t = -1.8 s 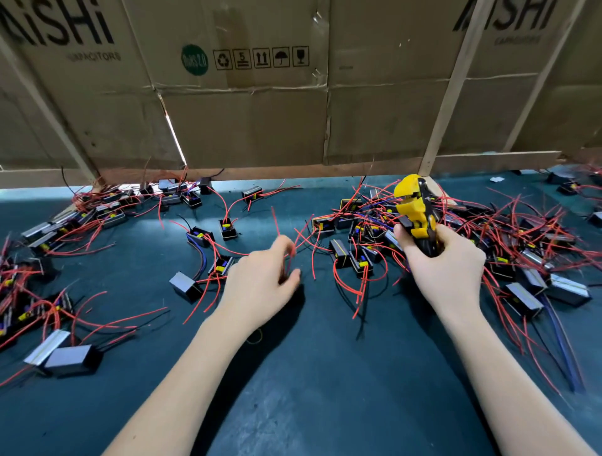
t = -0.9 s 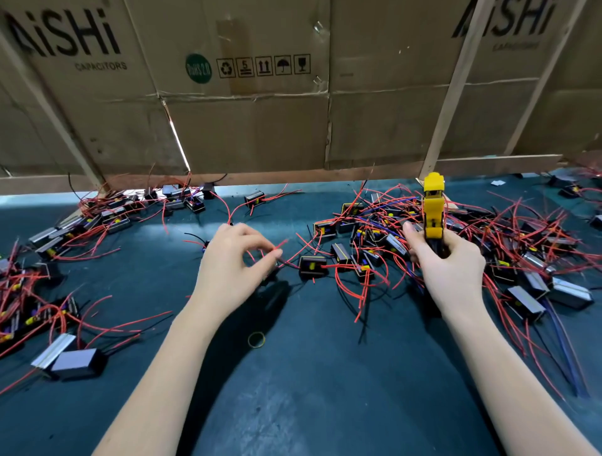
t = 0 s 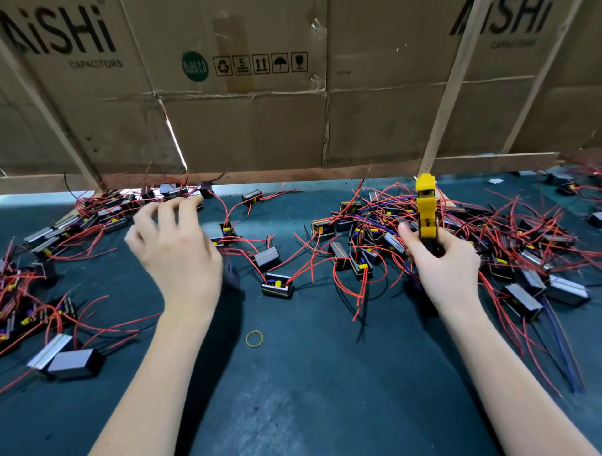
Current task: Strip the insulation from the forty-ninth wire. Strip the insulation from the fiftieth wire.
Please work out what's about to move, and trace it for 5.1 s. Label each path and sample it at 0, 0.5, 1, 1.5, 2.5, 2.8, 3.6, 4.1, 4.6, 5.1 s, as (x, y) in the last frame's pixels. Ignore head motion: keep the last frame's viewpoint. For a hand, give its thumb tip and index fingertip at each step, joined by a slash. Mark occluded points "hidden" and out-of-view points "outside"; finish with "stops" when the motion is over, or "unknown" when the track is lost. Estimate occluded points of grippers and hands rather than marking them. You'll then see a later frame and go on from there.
yellow and black wire stripper: (427, 212) (423, 214) (426, 213) (379, 236) (396, 249) (393, 246) (341, 254) (370, 224) (386, 227) (377, 237)
black capacitor module with red wires: (277, 286) (272, 277) (350, 246) (357, 233) (367, 227) stops
black capacitor module with red wires: (267, 259) (273, 262) (278, 264) (282, 266) (322, 299) (322, 297) (327, 301) (327, 301) (327, 301) (317, 290)
left hand: (198, 230)/(199, 203) (290, 282)/(279, 269) (292, 264)/(299, 245) (273, 271)/(270, 264) (335, 308)/(321, 289) (340, 301)/(330, 285) (348, 267)/(340, 252) (336, 271)/(323, 240) (325, 276)/(321, 275) (321, 268)/(327, 281)
right hand: (404, 221)/(406, 247) (401, 223)/(406, 248) (403, 222)/(407, 249) (369, 236)/(352, 263) (360, 255)/(350, 270) (363, 254)/(363, 274) (328, 294)/(333, 282) (352, 257)/(358, 258) (386, 252)/(407, 235) (384, 261)/(412, 248)

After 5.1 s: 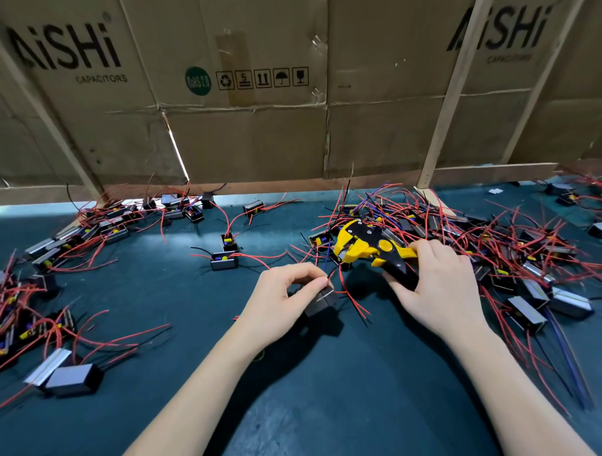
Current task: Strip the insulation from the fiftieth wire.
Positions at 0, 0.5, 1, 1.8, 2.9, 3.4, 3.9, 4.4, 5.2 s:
yellow and black wire stripper: (378, 248) (376, 254) (370, 259) (368, 255) (363, 255) (361, 256) (358, 260) (368, 253) (374, 250)
black capacitor module with red wires: (318, 303) (313, 304) (317, 322) (309, 310) (315, 305) (313, 303) (313, 305) (308, 300) (305, 296)
left hand: (322, 281)/(328, 293) (312, 282)/(312, 287) (326, 297)/(323, 304) (318, 281)/(315, 290) (319, 278)/(319, 285) (315, 275)/(314, 285) (316, 278)/(315, 286) (309, 270)/(309, 280) (303, 266)/(303, 274)
right hand: (385, 273)/(413, 259) (385, 277)/(409, 262) (379, 280)/(403, 264) (381, 282)/(405, 260) (383, 284)/(402, 258) (377, 282)/(396, 256) (373, 284)/(399, 275) (373, 272)/(403, 257) (376, 271)/(404, 256)

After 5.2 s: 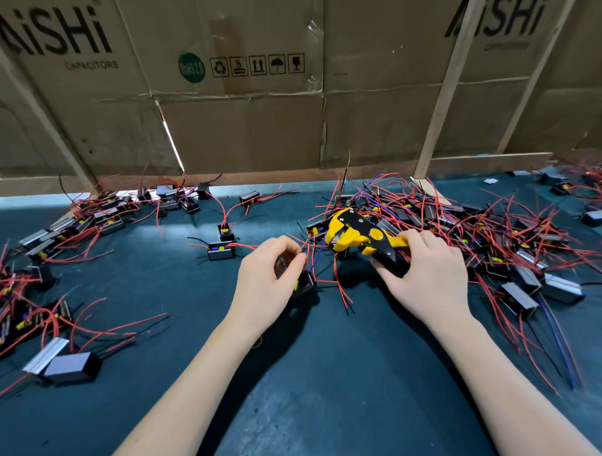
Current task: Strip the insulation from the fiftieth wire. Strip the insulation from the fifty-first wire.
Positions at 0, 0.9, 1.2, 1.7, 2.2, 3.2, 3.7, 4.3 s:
yellow and black wire stripper: (371, 239) (373, 234) (373, 236) (370, 242) (371, 242) (359, 250) (371, 238) (365, 240)
black capacitor module with red wires: (303, 283) (338, 273) stops
black capacitor module with red and black wires: (221, 251) (230, 254) (238, 261) (255, 270) (275, 281) (290, 256) (293, 278) (317, 290)
left hand: (301, 255)/(300, 263) (238, 258)/(240, 249) (247, 259)/(250, 256) (276, 262)/(280, 265) (281, 259)/(285, 262) (292, 267)/(292, 253) (264, 256)/(267, 253) (317, 266)/(330, 273)
right hand: (373, 259)/(401, 244) (378, 258)/(403, 240) (377, 259)/(401, 241) (378, 266)/(401, 246) (381, 266)/(402, 247) (372, 275)/(387, 247) (384, 265)/(398, 239) (380, 268)/(399, 243)

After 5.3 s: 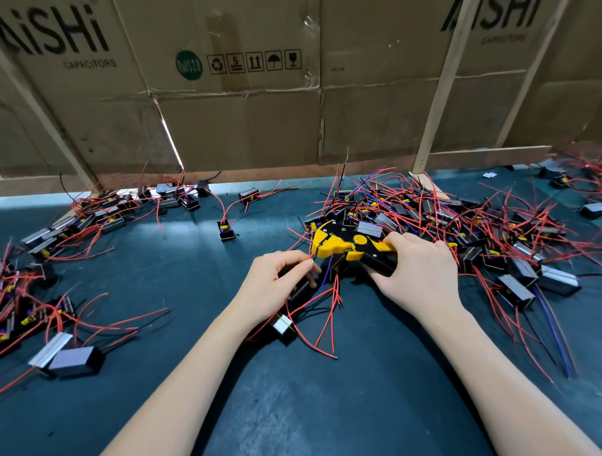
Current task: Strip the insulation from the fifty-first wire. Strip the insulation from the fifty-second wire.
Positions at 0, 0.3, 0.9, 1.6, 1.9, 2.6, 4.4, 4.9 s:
yellow and black wire stripper: (356, 245) (358, 245) (364, 235) (348, 249) (347, 250) (362, 236) stops
black capacitor module with red and black wires: (301, 291) (301, 289) (297, 295) (297, 295) (297, 296) (302, 274) (305, 279) (305, 279)
black capacitor module with red wires: hidden hidden hidden hidden hidden hidden (104, 249) (248, 231)
silver-sided capacitor module with red wires: (50, 351) (50, 351) (50, 351) (50, 351) (50, 351) (50, 351) (37, 351) (92, 312)
tangled bunch of wired capacitor modules: (27, 314) (27, 314) (27, 314) (27, 314) (27, 314) (27, 314) (35, 290) (79, 282)
left hand: (309, 260)/(318, 274) (308, 260)/(317, 270) (310, 267)/(319, 281) (311, 268)/(320, 284) (312, 270)/(318, 286) (296, 266)/(300, 254) (105, 269)/(106, 261) (224, 237)/(221, 228)
right hand: (365, 265)/(386, 248) (368, 267)/(389, 250) (375, 259)/(402, 240) (362, 269)/(383, 245) (361, 273)/(386, 264) (369, 258)/(395, 239) (369, 260)/(392, 243) (367, 263)/(388, 243)

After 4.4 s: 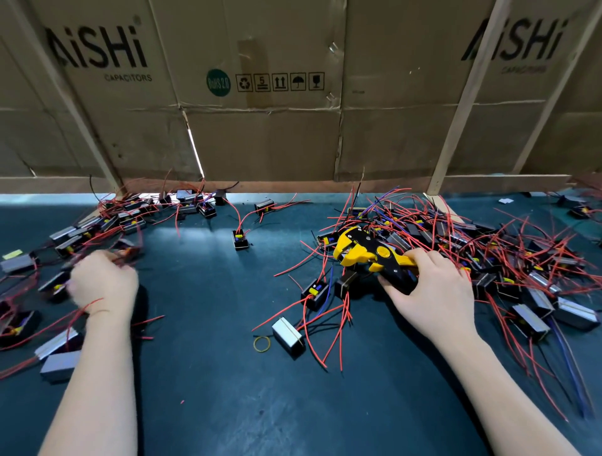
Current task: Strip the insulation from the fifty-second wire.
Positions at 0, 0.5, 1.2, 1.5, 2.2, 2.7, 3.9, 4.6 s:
yellow and black wire stripper: (377, 256) (375, 256) (315, 278) (372, 229) (328, 267) (423, 219) (371, 244) (374, 245)
black capacitor module with red wires: (288, 336) (288, 336) (287, 337) (334, 298) hidden hidden hidden hidden
black capacitor module with red wires: (125, 250) (263, 242) (279, 270) (273, 270) (263, 250) (293, 279) (293, 314) (288, 320)
silver-sided capacitor module with red wires: (56, 344) (115, 311) (102, 315) stops
tangled bunch of wired capacitor modules: (61, 285) (107, 281) (183, 276) stops
left hand: (124, 269)/(126, 262) (239, 246)/(237, 237) (280, 262)/(270, 258) (278, 263)/(268, 259) (266, 262)/(263, 250) (275, 282)/(293, 274) (311, 261)/(329, 249) (314, 262)/(315, 270)
right hand: (380, 279)/(404, 263) (378, 281)/(400, 263) (312, 299)/(289, 318) (368, 239)/(347, 255) (332, 280)/(331, 306) (412, 234)/(393, 247) (369, 266)/(396, 255) (372, 268)/(400, 256)

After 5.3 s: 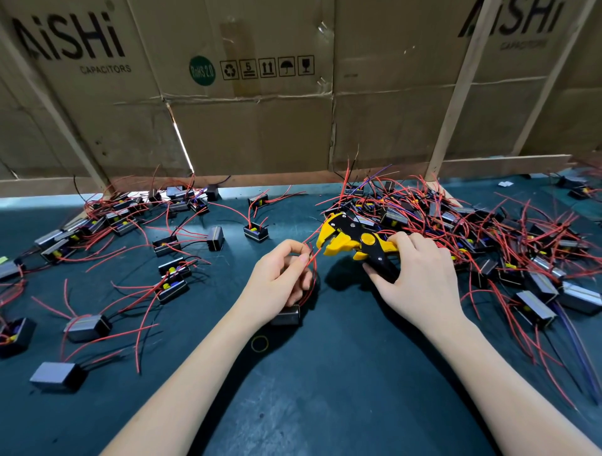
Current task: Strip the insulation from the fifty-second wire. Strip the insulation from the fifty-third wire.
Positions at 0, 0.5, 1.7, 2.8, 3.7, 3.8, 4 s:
yellow and black wire stripper: (362, 243) (360, 245) (363, 246) (381, 229) (373, 234) (352, 252) (365, 238)
black capacitor module with red wires: (286, 316) (286, 315) (287, 314) (360, 274) hidden hidden hidden
black capacitor module with red wires: (255, 232) (255, 232) (255, 232) (255, 232) (276, 268) (280, 274) (291, 288)
left hand: (304, 255)/(307, 263) (306, 256)/(306, 265) (312, 264)/(312, 269) (276, 251)/(267, 216) (283, 250)/(270, 268) (295, 263)/(277, 281) (294, 277)/(270, 289)
right hand: (367, 265)/(392, 249) (365, 266)/(392, 254) (366, 265)/(392, 250) (378, 250)/(404, 238) (370, 252)/(348, 283) (355, 263)/(340, 294) (362, 251)/(347, 276)

